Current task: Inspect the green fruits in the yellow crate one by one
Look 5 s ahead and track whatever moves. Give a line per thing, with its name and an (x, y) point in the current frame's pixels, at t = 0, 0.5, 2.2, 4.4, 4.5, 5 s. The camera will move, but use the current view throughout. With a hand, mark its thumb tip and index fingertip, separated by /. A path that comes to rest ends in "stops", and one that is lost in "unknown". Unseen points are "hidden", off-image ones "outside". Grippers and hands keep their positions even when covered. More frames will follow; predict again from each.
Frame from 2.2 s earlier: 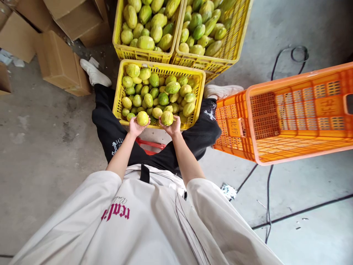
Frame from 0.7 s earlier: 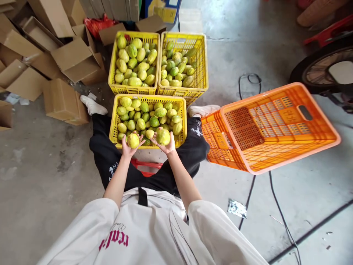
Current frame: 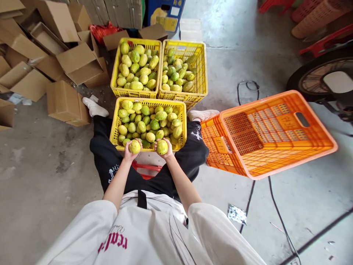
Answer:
oval yellow-green fruit: (162, 147) (151, 117) hidden hidden hidden hidden
right hand: (162, 137)/(159, 140) (157, 109)/(152, 110) (161, 147)/(161, 147) (153, 146)/(160, 144) (152, 147)/(159, 145) (154, 140)/(153, 142)

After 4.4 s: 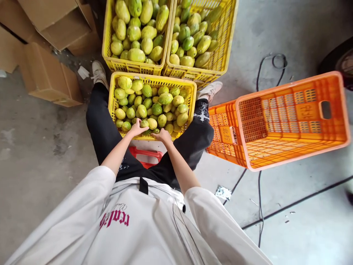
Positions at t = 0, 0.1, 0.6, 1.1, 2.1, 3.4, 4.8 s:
oval yellow fruit with a green side: hidden (144, 126) (139, 126) (141, 131) (137, 129) (137, 128) (140, 127)
oblong yellow-green fruit: (157, 131) (157, 131) (153, 128) (167, 129) (164, 132) (164, 130) (164, 126)
right hand: (153, 133)/(160, 130) (152, 133)/(160, 132) (155, 127)/(154, 128) (173, 118)/(163, 121) (165, 123)/(162, 123) (168, 123)/(162, 122) (168, 121)/(163, 121)

